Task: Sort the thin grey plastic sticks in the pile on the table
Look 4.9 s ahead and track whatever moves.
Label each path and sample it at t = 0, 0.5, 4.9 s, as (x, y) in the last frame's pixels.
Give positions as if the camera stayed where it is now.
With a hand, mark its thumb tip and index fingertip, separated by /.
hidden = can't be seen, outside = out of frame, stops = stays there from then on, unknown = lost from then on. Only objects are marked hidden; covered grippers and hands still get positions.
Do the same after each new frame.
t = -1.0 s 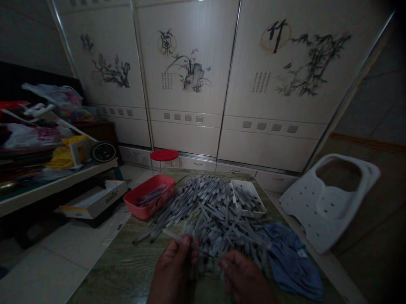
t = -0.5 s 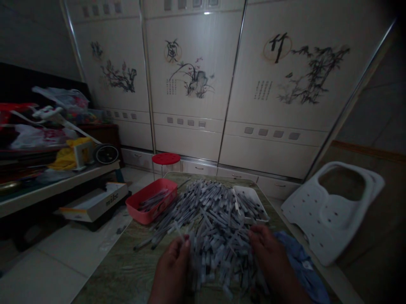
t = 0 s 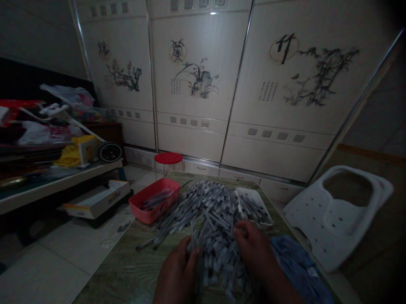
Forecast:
left hand: (201, 249)/(196, 238) (205, 257)/(199, 238) unknown

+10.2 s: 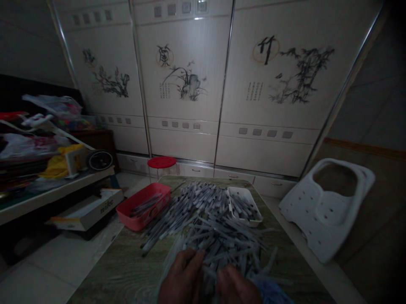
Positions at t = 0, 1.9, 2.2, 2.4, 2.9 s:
thin grey plastic stick: hidden hidden hidden (184, 260) (174, 256)

